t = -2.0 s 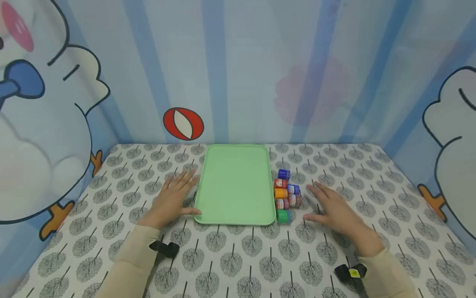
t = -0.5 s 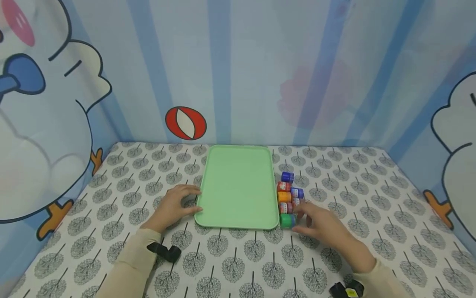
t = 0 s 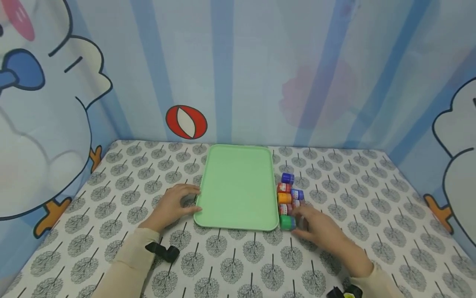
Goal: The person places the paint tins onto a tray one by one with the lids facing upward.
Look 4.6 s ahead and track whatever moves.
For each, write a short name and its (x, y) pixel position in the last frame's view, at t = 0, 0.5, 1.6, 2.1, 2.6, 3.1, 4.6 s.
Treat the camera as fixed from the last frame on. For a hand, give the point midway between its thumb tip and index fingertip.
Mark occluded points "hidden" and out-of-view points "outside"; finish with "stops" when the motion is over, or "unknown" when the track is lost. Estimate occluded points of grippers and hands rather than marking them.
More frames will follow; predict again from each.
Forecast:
green paint tin: (288, 223) (291, 222) (277, 215) (260, 215) (250, 218) stops
right hand: (287, 220) (289, 219) (273, 210) (257, 210) (246, 211) (243, 212) (253, 203)

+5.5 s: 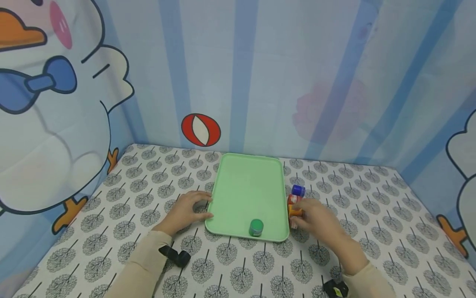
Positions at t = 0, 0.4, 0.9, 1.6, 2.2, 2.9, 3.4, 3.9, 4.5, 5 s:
reddish-brown paint tin: (308, 218) (308, 218) (308, 218) (309, 218) (310, 218) (311, 218) (315, 217) (314, 214) (304, 210) (285, 210)
right hand: (287, 211) (296, 211) (304, 210) (305, 215) (306, 216) (307, 215) (309, 214) (306, 211) (298, 207) (282, 205)

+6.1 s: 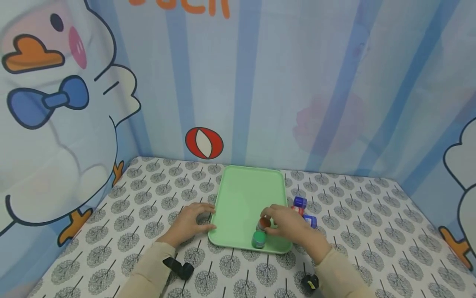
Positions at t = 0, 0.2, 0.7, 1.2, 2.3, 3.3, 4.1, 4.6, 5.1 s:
right hand: (261, 218) (259, 219) (258, 218) (258, 218) (268, 218) (282, 218) (294, 224) (295, 226) (295, 229)

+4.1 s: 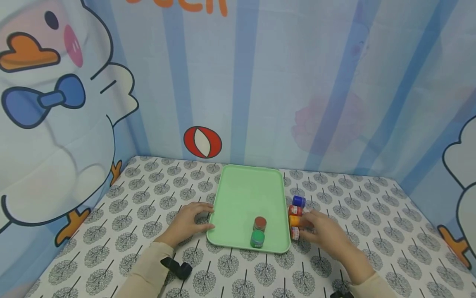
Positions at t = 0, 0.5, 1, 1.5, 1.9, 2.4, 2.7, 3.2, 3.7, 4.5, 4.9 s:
dark red paint tin: (295, 233) (295, 233) (296, 233) (296, 233) (296, 233) (296, 232) (297, 231) (298, 230) (299, 227) (288, 222) (279, 218)
right hand: (293, 224) (294, 226) (294, 228) (294, 230) (294, 229) (293, 228) (293, 227) (293, 225) (293, 221) (282, 215) (275, 213)

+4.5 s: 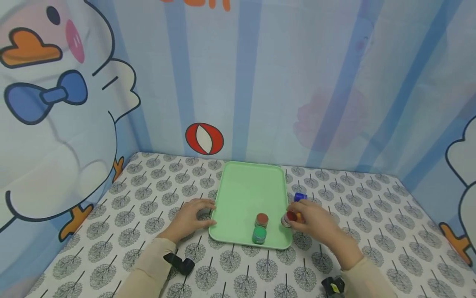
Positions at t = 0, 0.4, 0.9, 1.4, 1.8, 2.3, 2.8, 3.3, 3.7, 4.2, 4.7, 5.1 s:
dark red paint tin: (289, 219) (281, 215) (273, 212) (267, 209) stops
right hand: (284, 212) (277, 210) (268, 207) (262, 205) (261, 206) (260, 206) (261, 206) (263, 204) (266, 204) (271, 204) (278, 204) (282, 205)

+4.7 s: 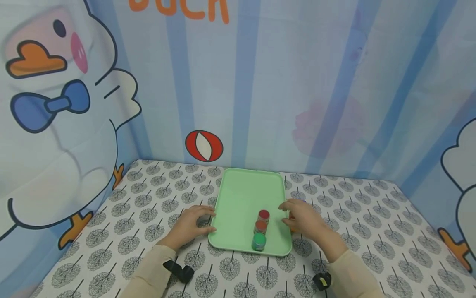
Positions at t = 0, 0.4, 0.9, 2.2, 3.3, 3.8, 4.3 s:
right hand: (277, 210) (282, 211) (286, 214) (301, 215) (306, 220) stops

